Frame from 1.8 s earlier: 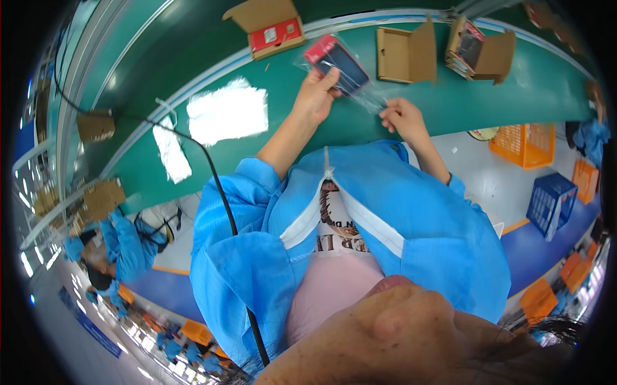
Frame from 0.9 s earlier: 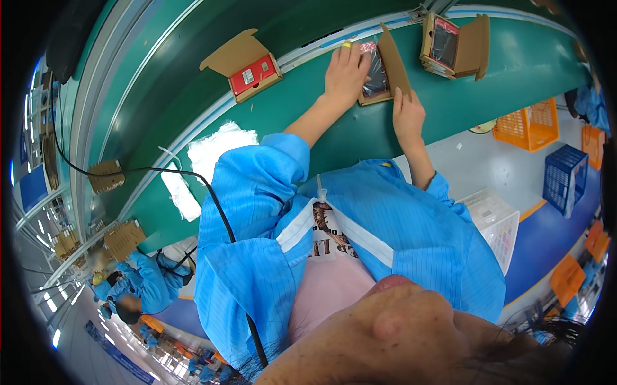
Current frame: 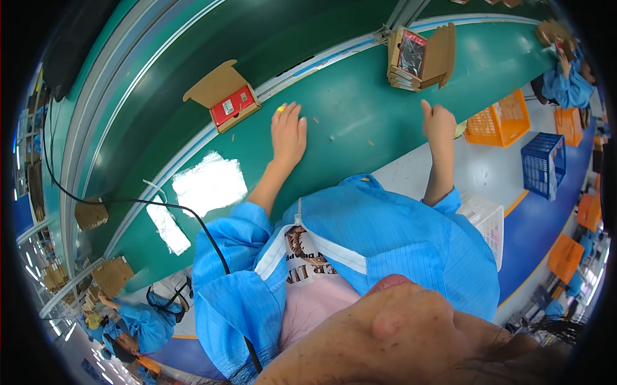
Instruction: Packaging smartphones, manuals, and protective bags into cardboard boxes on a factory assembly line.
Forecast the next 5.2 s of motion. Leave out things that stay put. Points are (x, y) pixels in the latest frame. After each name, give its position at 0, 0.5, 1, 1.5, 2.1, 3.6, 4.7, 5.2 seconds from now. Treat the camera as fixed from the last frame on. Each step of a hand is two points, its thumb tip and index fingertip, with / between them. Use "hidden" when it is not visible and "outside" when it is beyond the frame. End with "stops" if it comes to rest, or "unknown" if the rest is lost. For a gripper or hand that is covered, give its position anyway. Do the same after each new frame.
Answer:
stack of open cardboard boxes: (415, 67) (421, 69) (433, 75) stops
open cardboard box: (420, 56) (426, 56) (445, 67) stops
red smartphone: (412, 53) (417, 58) (434, 68) stops
clear plastic bag: (412, 55) (417, 60) (435, 69) stops
open cardboard box: (226, 97) (226, 97) (226, 97) (229, 98) (259, 95) (347, 80) stops
red smartphone: (232, 106) (232, 106) (232, 106) (236, 105) (262, 92) (312, 106) (282, 162) (291, 153)
left hand: (304, 121)/(299, 108) (408, 61)/(397, 62) (348, 110)/(336, 92) (225, 112)/(214, 117) (242, 101)/(232, 93) (273, 165)/(269, 164) (259, 167)/(258, 163) (259, 164)/(261, 163)
right hand: (426, 102)/(434, 108) (423, 96)/(426, 79) (406, 123)/(404, 136) (255, 91)/(264, 78) (298, 112)/(305, 75) (295, 105)/(294, 79) (292, 171)/(301, 162) (303, 152)/(306, 160)

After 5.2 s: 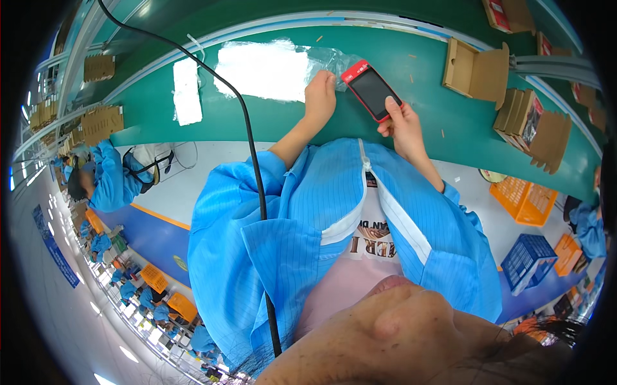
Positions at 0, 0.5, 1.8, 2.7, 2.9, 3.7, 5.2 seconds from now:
open cardboard box: (475, 71) (475, 71) (478, 74) (490, 79) (547, 124) (547, 130) (547, 130)
red smartphone: (372, 90) (364, 83) (452, 38) (473, 75) (534, 111) (539, 120) (539, 120)
clear plastic bag: (328, 65) (339, 67) (447, 38) (473, 77) (534, 114) (539, 122) (539, 122)
open cardboard box: (508, 14) (508, 14) (508, 14) (508, 14) (508, 14) outside (462, 59)
red smartphone: (497, 13) (497, 13) (497, 13) (497, 13) (497, 13) outside (386, 79)
left hand: (334, 79)/(335, 79) (352, 99)/(357, 92) (452, 45)/(449, 36) (433, 60)/(440, 38) (395, 55)/(396, 35) (358, 78)/(355, 74) (319, 84)/(315, 81)
right hand: (391, 98)/(385, 106) (376, 83)/(376, 95) (481, 89)/(483, 92) (492, 100)/(488, 103) (550, 140)/(541, 144) (466, 7)/(477, 10) (420, 81)/(444, 66)

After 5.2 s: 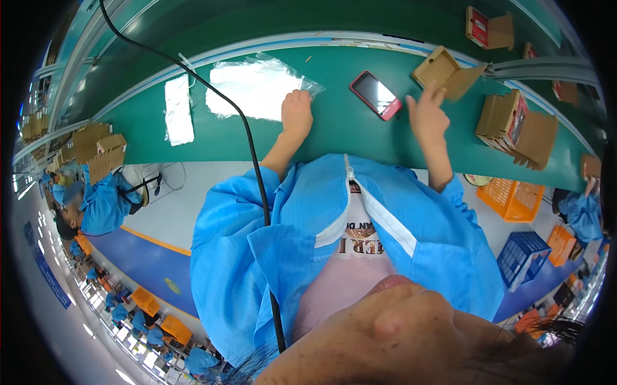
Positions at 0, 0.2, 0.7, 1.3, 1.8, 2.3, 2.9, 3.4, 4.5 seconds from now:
open cardboard box: (446, 74) (458, 84) (458, 84) (458, 84) (458, 84) (458, 84) (458, 84) (406, 80) (529, 129)
red smartphone: (375, 95) (375, 91) (391, 91) (386, 101) (335, 106) (351, 96) (365, 58) (392, 79) (522, 122)
clear plastic bag: (294, 82) (301, 79) (317, 86) (314, 84) (306, 78) (348, 94) (365, 64) (388, 75) (520, 123)
left hand: (311, 102)/(307, 98) (313, 101)/(311, 99) (330, 103)/(328, 101) (323, 97)/(323, 95) (316, 92)/(317, 89) (368, 127)/(376, 118) (366, 66)/(365, 60) (388, 90)/(384, 82) (463, 97)/(456, 81)
right hand: (407, 96)/(429, 81) (383, 100)/(394, 72) (410, 89)/(412, 84) (393, 117)/(396, 106) (345, 116)/(351, 110) (368, 99)/(355, 103) (440, 118)/(458, 117) (409, 98)/(414, 91) (516, 178)/(506, 187)

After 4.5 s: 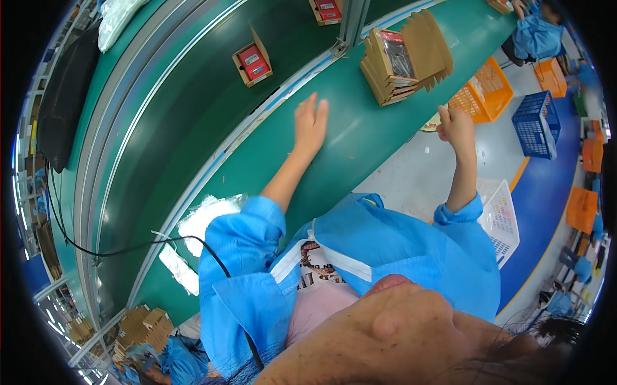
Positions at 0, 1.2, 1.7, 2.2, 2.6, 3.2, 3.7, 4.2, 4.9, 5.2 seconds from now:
stack of open cardboard boxes: (400, 64) (174, 141) (133, 197) stops
open cardboard box: (407, 51) (144, 150) (139, 157) (139, 157) hidden hidden hidden hidden hidden hidden
red smartphone: (396, 55) (144, 149) (137, 156) (137, 156) hidden hidden hidden hidden hidden hidden
clear plastic bag: (396, 57) (145, 150) (138, 157) (138, 157) hidden hidden hidden hidden hidden hidden
open cardboard box: (254, 60) (254, 60) (223, 80) (262, 156) (350, 99) stops
red smartphone: (254, 64) (254, 64) (226, 83) (258, 119) (284, 149) (287, 148) (274, 187) (259, 195) (259, 196) (270, 179)
clear plastic bag: hidden hidden hidden (222, 211) (240, 198) (240, 195) (239, 195) (232, 195) (250, 201) (266, 185)
left hand: (325, 104)/(315, 95) (143, 156)/(160, 146) (244, 202)/(246, 198) (252, 211)/(244, 204) (281, 205)/(264, 196) (268, 201)/(263, 200) (257, 196)/(258, 196) (243, 199)/(245, 199) (277, 202)/(274, 194) (260, 189)/(260, 186)
right hand: (439, 100)/(441, 115) (169, 129)/(172, 135) (256, 75)/(268, 72) (311, 133)/(291, 126) (384, 123)/(396, 119) (275, 144)/(279, 128) (289, 192)/(289, 185) (275, 199)/(278, 191) (284, 168)/(278, 183) (285, 191)/(278, 183)

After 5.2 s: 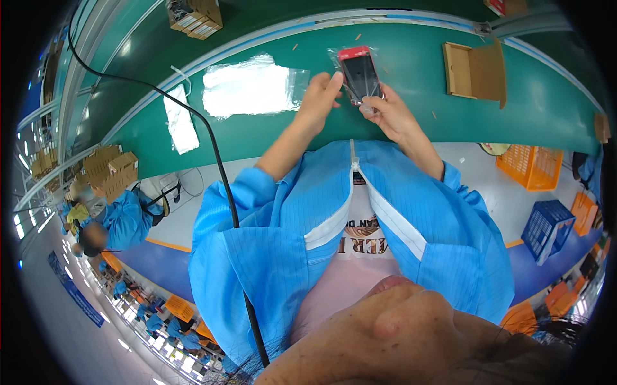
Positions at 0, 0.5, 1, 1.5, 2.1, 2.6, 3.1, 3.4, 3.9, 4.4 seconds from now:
open cardboard box: (473, 72) (473, 72) (479, 73) (498, 76) (514, 84) stops
red smartphone: (361, 76) (416, 29) (464, 69) (486, 73) (503, 78) stops
clear plastic bag: (358, 78) (418, 35) (465, 66) (488, 75) (503, 80) stops
open cardboard box: outside outside outside outside outside (376, 40) (452, 46) stops
red smartphone: outside outside outside outside outside (388, 13) (377, 65) (366, 55) (347, 77) (332, 90)
left hand: (342, 79)/(340, 75) (421, 42)/(417, 29) (456, 80)/(451, 57) (433, 71)/(438, 51) (323, 97)/(312, 79) (323, 97)/(313, 78) (332, 90)/(324, 78) (325, 81)/(322, 80) (317, 78)/(316, 77) (328, 92)/(331, 84)
right hand: (366, 98)/(362, 86) (470, 111)/(483, 110) (483, 91)/(481, 97) (504, 98)/(499, 99) outside (409, 65)/(393, 47) (441, 91)/(453, 97) (365, 70)/(359, 35) (364, 85)/(366, 81) (345, 96)/(348, 103)

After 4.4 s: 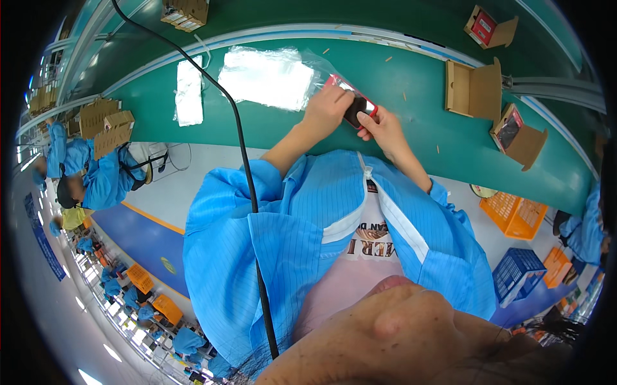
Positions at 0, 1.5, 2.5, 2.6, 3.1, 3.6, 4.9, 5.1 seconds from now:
open cardboard box: (472, 90) (434, 77) (442, 85) (471, 95) (523, 135) stops
red smartphone: (351, 103) (433, 72) (430, 84) (459, 91) (514, 128) stops
clear plastic bag: (330, 82) (430, 71) (430, 86) (458, 93) (514, 130) stops
open cardboard box: (491, 28) (491, 28) (491, 28) (491, 28) (491, 28) (448, 0) (460, 116) (460, 116)
red smartphone: (483, 26) (483, 26) (483, 26) (483, 26) (483, 26) (442, 2) (390, 87) (395, 94)
left hand: (347, 104)/(351, 97) (423, 74)/(426, 58) (409, 83)/(419, 60) (392, 80)/(396, 60) (367, 89)/(369, 73) (373, 92)/(376, 76) (350, 110)/(349, 92) (343, 103)/(338, 91)
right hand: (361, 112)/(362, 118) (439, 97)/(442, 94) (450, 100)/(451, 100) (477, 113)/(475, 115) (489, 152)/(487, 168) (442, 14)/(454, 15) (385, 100)/(393, 84) (410, 103)/(424, 85)

